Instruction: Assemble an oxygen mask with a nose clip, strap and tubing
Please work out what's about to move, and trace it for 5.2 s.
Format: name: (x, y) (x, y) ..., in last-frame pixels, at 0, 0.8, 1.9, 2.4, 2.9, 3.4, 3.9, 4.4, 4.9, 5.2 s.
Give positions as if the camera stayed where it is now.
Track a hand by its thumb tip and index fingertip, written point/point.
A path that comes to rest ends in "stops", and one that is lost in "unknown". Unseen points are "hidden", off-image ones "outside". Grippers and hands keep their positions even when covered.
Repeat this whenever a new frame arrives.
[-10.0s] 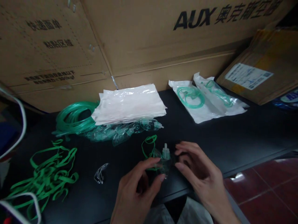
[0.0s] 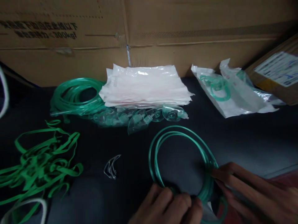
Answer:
clear green oxygen mask: hidden hidden hidden (252, 161) (255, 175) (223, 156) (213, 158) (214, 160) (227, 174) (222, 163)
green elastic strap: hidden hidden hidden (237, 181) outside (264, 215) (269, 204) (267, 209) (265, 216) (272, 207)
coiled green oxygen tubing: hidden (175, 170) (182, 171) (180, 173) (186, 177) (189, 182) (192, 179) (187, 180) (185, 181) (185, 179)

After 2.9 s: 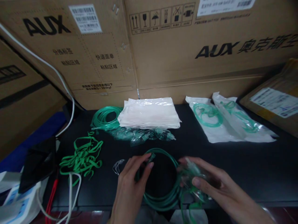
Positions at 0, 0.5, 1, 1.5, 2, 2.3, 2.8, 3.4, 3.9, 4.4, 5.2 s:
clear green oxygen mask: (195, 180) (182, 167) (183, 170) (181, 171) (180, 177) (182, 172) (181, 171) (172, 170) (176, 175) (176, 170) (183, 178)
green elastic strap: (192, 208) (194, 204) (210, 207) (201, 205) (192, 203) (201, 202) (203, 205) hidden hidden hidden (199, 209)
left hand: (150, 164)/(152, 155) (154, 169)/(159, 160) (160, 171)/(168, 164) (164, 170)/(168, 174) (165, 171)/(168, 171) (163, 168)/(167, 167) (158, 169)/(167, 168) (157, 169)/(166, 173) (166, 172)/(163, 190) (161, 170)/(170, 177) (159, 170)/(170, 174)
right hand: (190, 177)/(179, 163) (171, 175)/(165, 166) (176, 179)/(167, 162) (176, 183)/(166, 162) (172, 169)/(171, 179) (173, 168)/(174, 178) (171, 177)/(169, 177) (185, 169)/(168, 160) (190, 175)/(170, 166) (187, 167)/(169, 159) (173, 176)/(179, 186)

